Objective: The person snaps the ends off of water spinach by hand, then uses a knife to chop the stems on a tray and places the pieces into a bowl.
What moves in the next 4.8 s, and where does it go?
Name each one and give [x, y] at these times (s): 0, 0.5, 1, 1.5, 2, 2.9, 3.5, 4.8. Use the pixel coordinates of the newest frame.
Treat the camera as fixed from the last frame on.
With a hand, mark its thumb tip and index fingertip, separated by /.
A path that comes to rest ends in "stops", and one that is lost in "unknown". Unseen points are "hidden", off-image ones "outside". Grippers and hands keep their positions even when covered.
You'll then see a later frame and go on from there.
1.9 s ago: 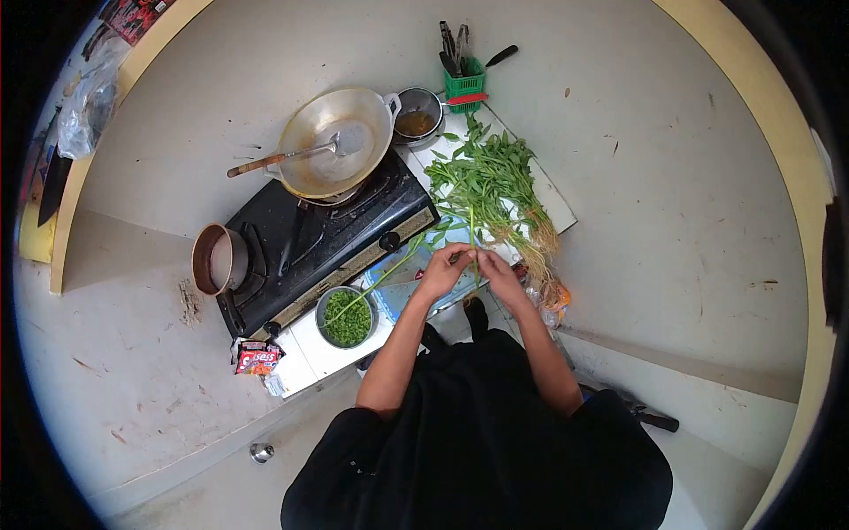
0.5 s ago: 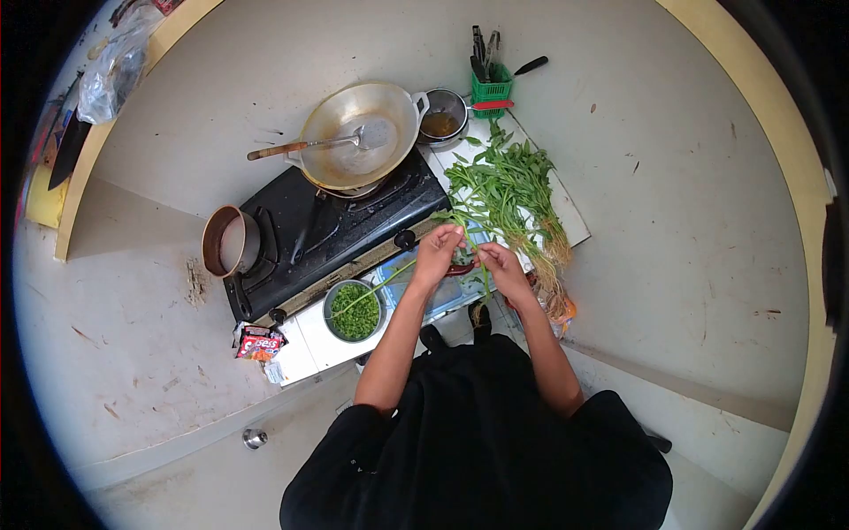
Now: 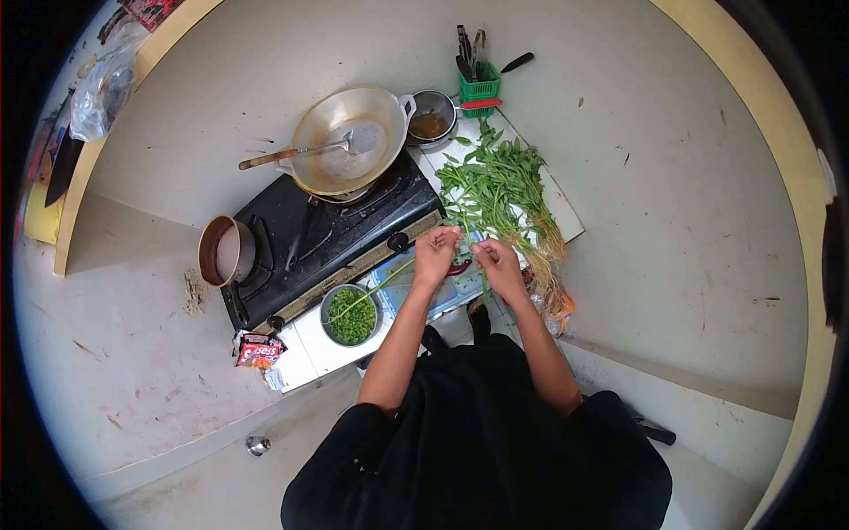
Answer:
water spinach stalk: [471, 242] [482, 241] [482, 237] [480, 236] [480, 238] [490, 236] [491, 238] [487, 246]
left hand: [458, 227]/[460, 228] [434, 218]/[436, 222] [457, 223]/[453, 214] [467, 229]/[463, 224] [458, 231]/[455, 225] [459, 232]/[459, 222] [480, 234]/[480, 231] [476, 245]/[472, 245]
right hand: [473, 245]/[472, 248] [487, 249]/[487, 248] [499, 241]/[491, 246] [497, 241]/[490, 246] [495, 244]/[488, 250] [511, 242]/[501, 247] [507, 240]/[496, 251] [503, 253]/[496, 259]

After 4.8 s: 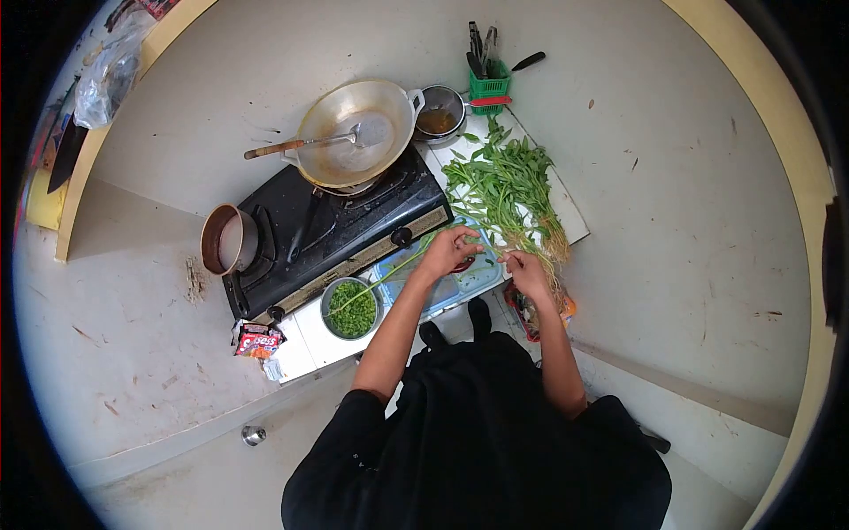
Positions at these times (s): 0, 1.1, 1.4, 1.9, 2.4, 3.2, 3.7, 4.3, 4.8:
red-handled kitchen knife: [455, 269] [455, 269] [455, 269] [455, 269] [455, 269] [455, 269] [455, 269] [420, 258] [472, 272]
water spinach stalk: [491, 245] [485, 244] [437, 251] [363, 299] [345, 326] [324, 342] [324, 342] [364, 311] [371, 306]
water spinach stalk: [385, 278] [385, 278] [385, 278] [385, 278] [374, 282] [351, 245] [323, 234] [369, 289] [376, 288]
left hand: [480, 243]/[476, 243] [466, 254]/[471, 238] [471, 281]/[476, 275] [351, 297]/[361, 291] [359, 311]/[366, 312] [350, 268]/[343, 258] [325, 243]/[329, 230] [412, 288]/[413, 283] [416, 279]/[414, 276]
right hand: [506, 252]/[500, 258] [496, 249]/[490, 254] [445, 242]/[440, 242] [420, 291]/[420, 281] [385, 279]/[380, 271] [369, 272]/[369, 264] [424, 268]/[427, 252] [447, 267]/[451, 258] [489, 293]/[489, 294]

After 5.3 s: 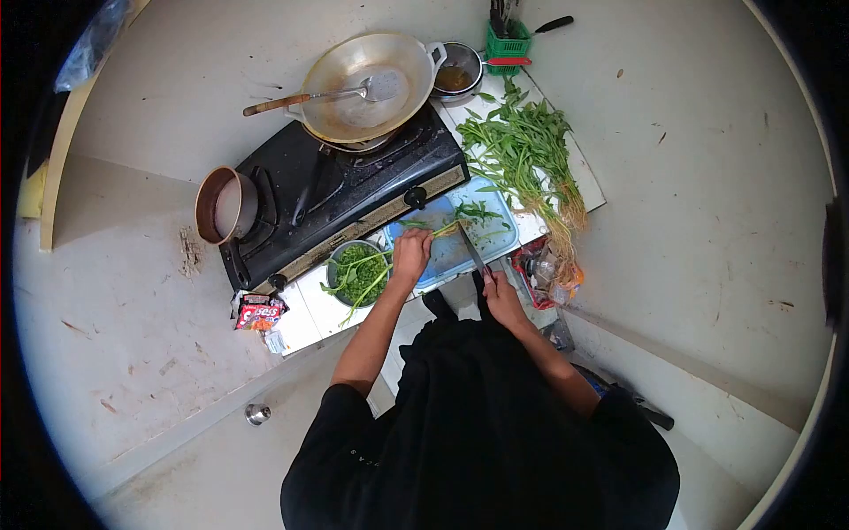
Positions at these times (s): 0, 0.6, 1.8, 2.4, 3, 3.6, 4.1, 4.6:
red-handled kitchen knife: [475, 256] [456, 258] [447, 258] [444, 252] [451, 258] [450, 258] [451, 255] [455, 242]
water spinach stalk: [381, 276] [380, 279] [381, 285] [384, 285] [386, 285] [386, 285] [390, 277] [355, 263]
water spinach stalk: [385, 254] [382, 255] [377, 247] [381, 248] [379, 246] [379, 247] [379, 247] [360, 240]
left hand: [431, 234]/[431, 230] [430, 240]/[429, 235] [428, 240]/[427, 236] [430, 240]/[428, 239] [426, 234]/[423, 233] [430, 237]/[428, 235] [428, 238]/[428, 235] [408, 225]/[406, 220]
right hand: [486, 274]/[490, 276] [470, 272]/[476, 272] [462, 274]/[466, 272] [458, 268]/[465, 266] [467, 275]/[472, 271] [467, 275]/[471, 272] [468, 273]/[473, 271] [471, 268]/[470, 264]

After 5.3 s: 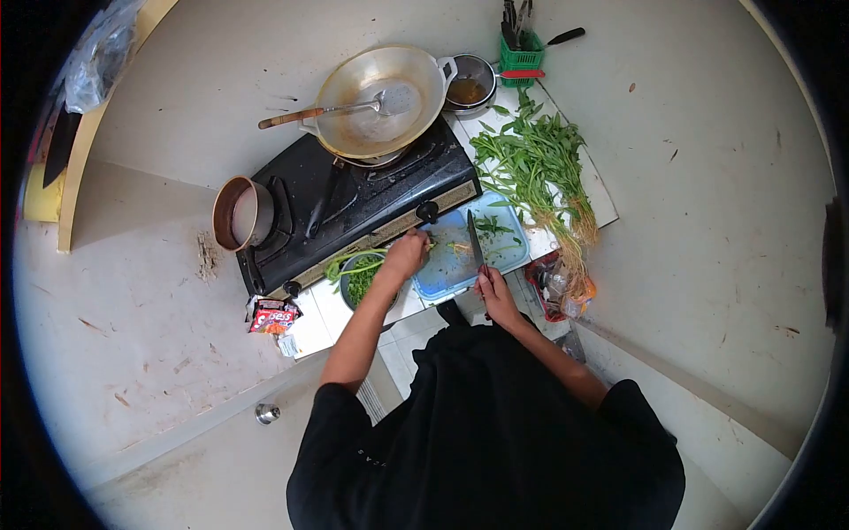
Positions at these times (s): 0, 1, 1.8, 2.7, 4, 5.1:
red-handled kitchen knife: [476, 248] [435, 252] [483, 249] [492, 253] [432, 266] [421, 277]
water spinach root ends: [458, 246] [463, 248] [591, 308] hidden hidden hidden
left hand: [424, 245]/[424, 242] [422, 272]/[431, 279] [456, 271]/[458, 280] [463, 274]/[461, 281] [422, 292]/[431, 299] [420, 300]/[427, 309]
right hand: [480, 274]/[477, 270] [467, 251]/[464, 244] [590, 305]/[592, 299] [606, 291]/[610, 288] [467, 232]/[466, 230] [449, 234]/[446, 224]

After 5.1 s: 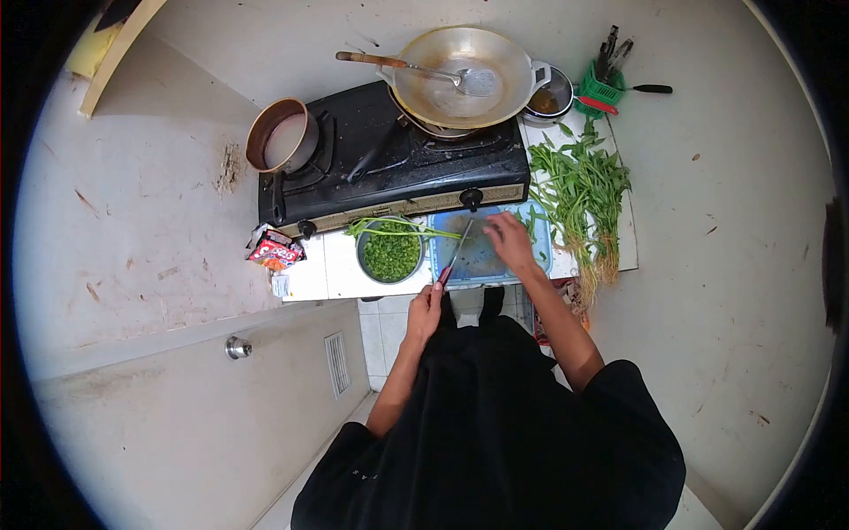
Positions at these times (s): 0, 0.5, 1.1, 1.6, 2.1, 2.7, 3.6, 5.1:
red-handled kitchen knife: [454, 258] [434, 256] [455, 263] [483, 243] [496, 263] stops
water spinach stalk: [405, 224] [422, 229] [471, 194] [490, 242] [495, 245] [508, 245] [534, 243] [575, 214]
left hand: [437, 282]/[439, 293] [425, 281]/[430, 292] [439, 289]/[432, 288] [460, 266]/[453, 252] [499, 245]/[502, 251] [510, 256]/[509, 255] [503, 223]/[504, 226] [521, 261]/[513, 263]
right hand: [487, 227]/[487, 217] [475, 244]/[475, 240] [511, 231]/[510, 226] [510, 287]/[510, 281] [503, 292]/[503, 286] [513, 254]/[514, 254] [539, 261]/[539, 257] [578, 239]/[580, 231]

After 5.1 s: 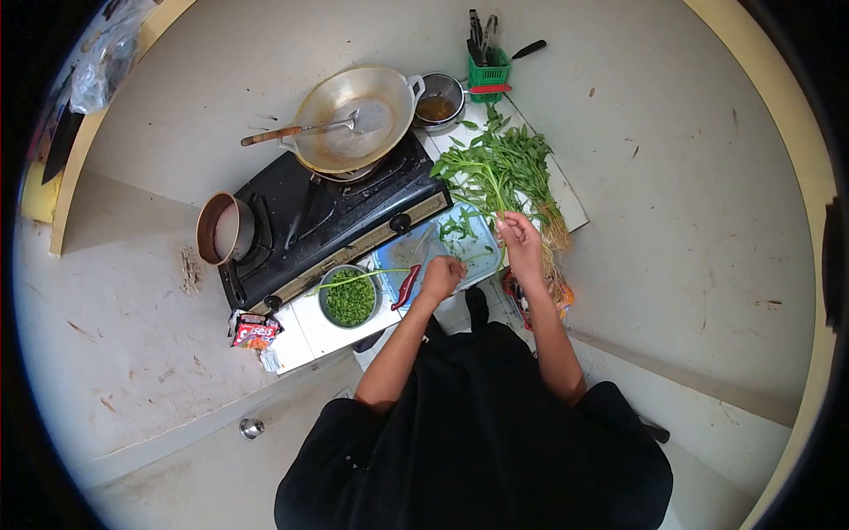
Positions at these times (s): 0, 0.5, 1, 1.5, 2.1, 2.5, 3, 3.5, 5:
water spinach stalk: [497, 199] [473, 233] [478, 238] [475, 242] [479, 249] [474, 252] [495, 244] [492, 239] [489, 251]
left hand: [464, 261]/[458, 267] [469, 209]/[472, 215] [467, 217]/[470, 227] [449, 211]/[447, 221] [463, 213]/[462, 222] [439, 201]/[440, 212] [480, 237]/[481, 232] [478, 243]/[482, 237] [479, 248]/[475, 248]
right hand: [500, 220]/[501, 212] [478, 253]/[480, 245] [480, 237]/[479, 237] [477, 242]/[477, 243] [483, 257]/[487, 256] [482, 263]/[484, 264] [501, 250]/[497, 246] [495, 241]/[493, 242] [490, 253]/[493, 264]

